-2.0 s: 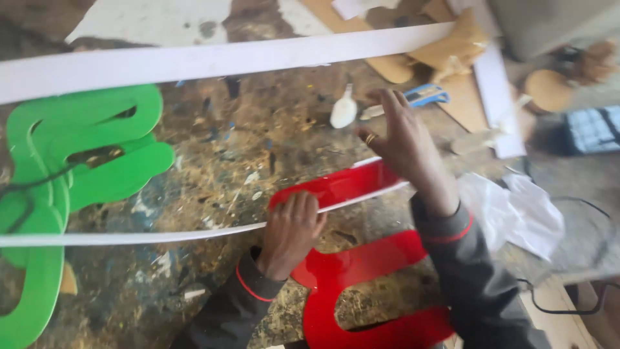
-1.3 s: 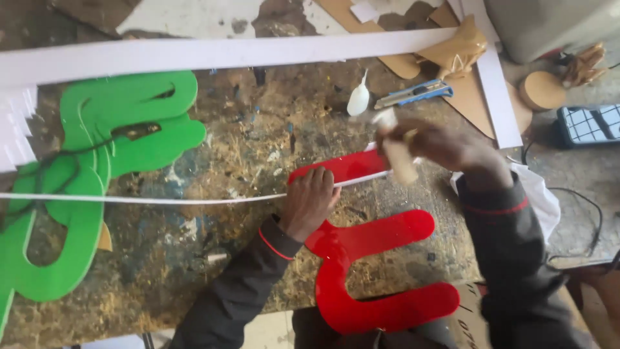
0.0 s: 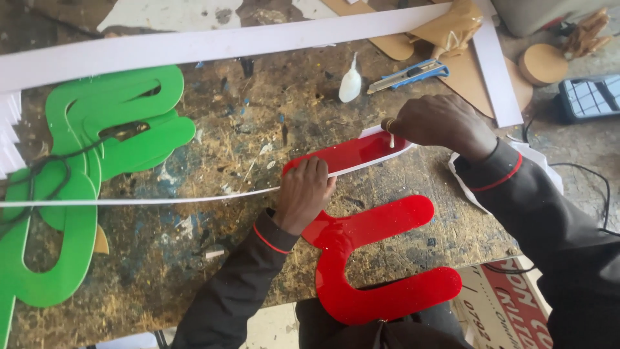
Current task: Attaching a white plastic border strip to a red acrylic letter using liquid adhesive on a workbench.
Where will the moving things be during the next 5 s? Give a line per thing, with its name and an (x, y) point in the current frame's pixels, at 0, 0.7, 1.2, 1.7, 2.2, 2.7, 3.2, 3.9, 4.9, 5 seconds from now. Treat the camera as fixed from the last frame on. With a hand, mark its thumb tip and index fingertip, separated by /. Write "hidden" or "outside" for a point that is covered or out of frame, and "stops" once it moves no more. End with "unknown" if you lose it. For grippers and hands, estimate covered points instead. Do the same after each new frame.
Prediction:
red acrylic letter m: (360, 229) (362, 227) (364, 227) (359, 225) (353, 224) (354, 226) (362, 227) (343, 223) (316, 225) (314, 223)
white plastic border strip: (232, 196) (243, 195) (242, 195) (243, 194) (246, 192) (241, 195) (240, 194) (233, 166) (242, 146) (245, 140)
spray bottle with long nozzle: (393, 128) (447, 97) (448, 104) stops
left hand: (331, 179)/(320, 174) (325, 182)/(318, 175) (327, 181)/(319, 178) (330, 182)/(321, 176) (327, 186)/(323, 174) (332, 180)/(323, 176) (331, 173)/(321, 172) (329, 161)/(322, 158) (355, 165)/(350, 171) (355, 162)/(349, 174)
right hand: (387, 128)/(394, 140) (433, 106)/(439, 90) (405, 152)/(412, 134) (361, 172)/(360, 172) (365, 169)/(360, 174) (363, 174)/(361, 174) (388, 259)/(376, 216) (360, 246)/(361, 225) (328, 268)/(335, 247) (319, 280)/(324, 247)

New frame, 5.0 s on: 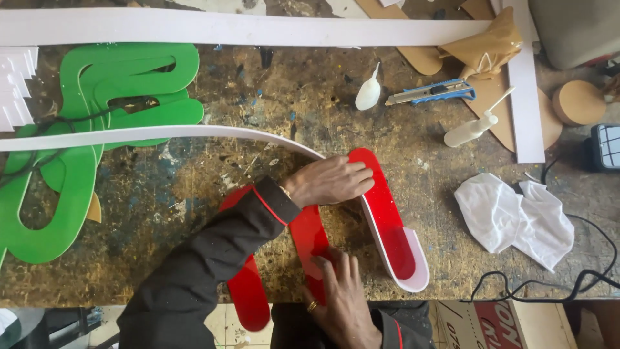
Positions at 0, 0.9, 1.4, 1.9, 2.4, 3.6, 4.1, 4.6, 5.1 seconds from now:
white plastic border strip: (252, 135) (242, 131) (245, 131) (248, 133) (252, 134) (264, 149) (262, 166) stops
left hand: (361, 176)/(353, 187) (350, 182)/(364, 184) (354, 176)/(352, 186) (347, 172)/(349, 185) (353, 175)/(357, 178) (335, 177)/(339, 172) (341, 181)/(339, 183) stops
right hand: (303, 289)/(314, 258) (361, 209)/(378, 223) (363, 210)/(378, 220) (362, 209)/(378, 220) (370, 214)/(369, 202) (357, 203)/(369, 211) (356, 199)/(365, 208) (355, 199)/(367, 209) (361, 216)/(377, 221)

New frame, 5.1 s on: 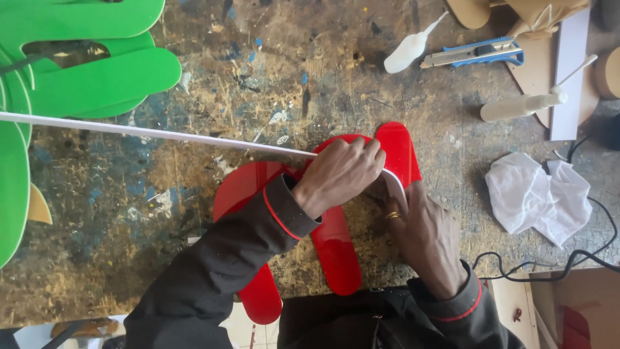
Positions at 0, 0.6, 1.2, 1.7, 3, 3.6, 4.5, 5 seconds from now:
left hand: (366, 162)/(365, 164) (366, 163)/(361, 167) (363, 150)/(358, 173) (365, 155)/(358, 167) (365, 159)/(366, 160) (364, 159)/(368, 158) (367, 160)/(366, 161) (376, 159)/(372, 163)
right hand: (391, 206)/(407, 210) (385, 185)/(402, 201) (448, 191)/(456, 201) (439, 235)/(444, 235) (395, 197)/(399, 201) (382, 191)/(402, 196) (391, 218)/(408, 205) (444, 248)/(444, 243)

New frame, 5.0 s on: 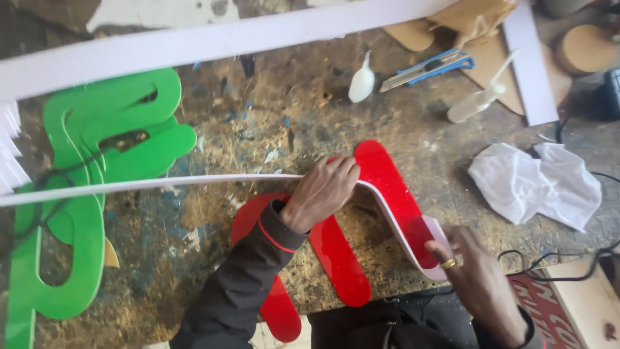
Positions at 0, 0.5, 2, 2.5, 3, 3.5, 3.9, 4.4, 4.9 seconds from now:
red acrylic letter m: (327, 238) (327, 244) (341, 233) (342, 234) (340, 236) (339, 239) (340, 238) (334, 241) (328, 244)
white plastic border strip: (252, 177) (246, 180) (271, 177) (275, 176) (273, 176) (269, 177) (269, 176) (260, 179) (251, 181)
small white glue squeeze bottle: (362, 83) (362, 83) (412, 153) (411, 152) (415, 153) (421, 155) (419, 144) (404, 122) (400, 123)
left hand: (353, 174)/(350, 178) (352, 193)/(356, 177) (350, 197)/(352, 184) (347, 198)/(352, 186) (347, 200)/(352, 185) (346, 202)/(352, 184) (346, 203)/(352, 185) (351, 194)/(350, 182) (350, 194)/(348, 182)
right hand: (431, 243)/(438, 241) (380, 119)/(387, 88) (406, 149)/(397, 150) (405, 147)/(398, 148) (410, 149)/(402, 150) (416, 153)/(406, 157) (414, 141)/(406, 139) (397, 131)/(413, 106) (421, 81)/(411, 78)

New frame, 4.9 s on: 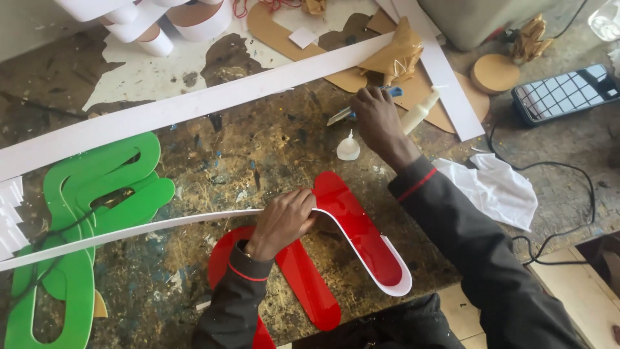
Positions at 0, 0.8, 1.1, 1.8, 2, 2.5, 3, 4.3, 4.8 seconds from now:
white plastic border strip: (221, 214) (216, 214) (223, 213) (226, 214) (226, 214) (229, 217) (234, 216) stops
blue utility knife: (364, 105) (216, 80) (37, 223) (37, 223) (37, 223) (37, 223) hidden hidden hidden
left hand: (313, 216)/(309, 205) (308, 202)/(303, 213) (311, 214)/(308, 206) (313, 210)/(311, 203) (316, 206)/(315, 204) stops
right hand: (362, 111)/(353, 109) (243, 104)/(231, 54) (247, 186)/(233, 148) (329, 228)/(346, 220) (328, 222)/(346, 214) (328, 226)/(344, 221) (326, 228)/(345, 227) (325, 219)/(345, 225) (325, 223)/(341, 225)

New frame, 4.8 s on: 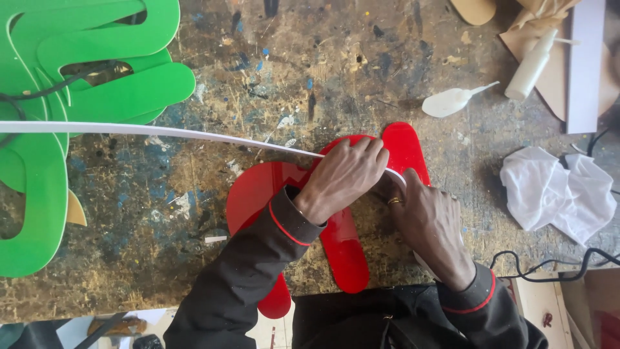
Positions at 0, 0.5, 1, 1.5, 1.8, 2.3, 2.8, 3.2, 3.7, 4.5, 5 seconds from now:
red acrylic letter m: (339, 228) (340, 230) (338, 227) (330, 214) (329, 211) (325, 184) (327, 180) stops
white plastic border strip: (276, 147) (274, 148) (273, 148) (296, 138) (295, 135) (294, 134) (280, 132) (281, 144) (280, 160) (283, 161) (286, 167)
left hand: (374, 161)/(372, 160) (373, 155)/(371, 161) (380, 157)/(383, 154) (393, 167)/(394, 173) (398, 166)/(395, 172) (399, 167)/(398, 172) (373, 159)/(374, 147) (370, 156)/(371, 151) (370, 156)/(363, 168) (372, 157)/(366, 165) (368, 158)/(363, 169)
right hand: (390, 189)/(405, 195) (409, 234)/(430, 216) (411, 234)/(418, 236) (383, 272)/(388, 264) (399, 207)/(424, 216) (403, 199)/(411, 208) (407, 196)/(424, 211) (402, 190)/(422, 211) (399, 188)/(418, 211) (394, 185)/(425, 212) (387, 184)/(427, 210)

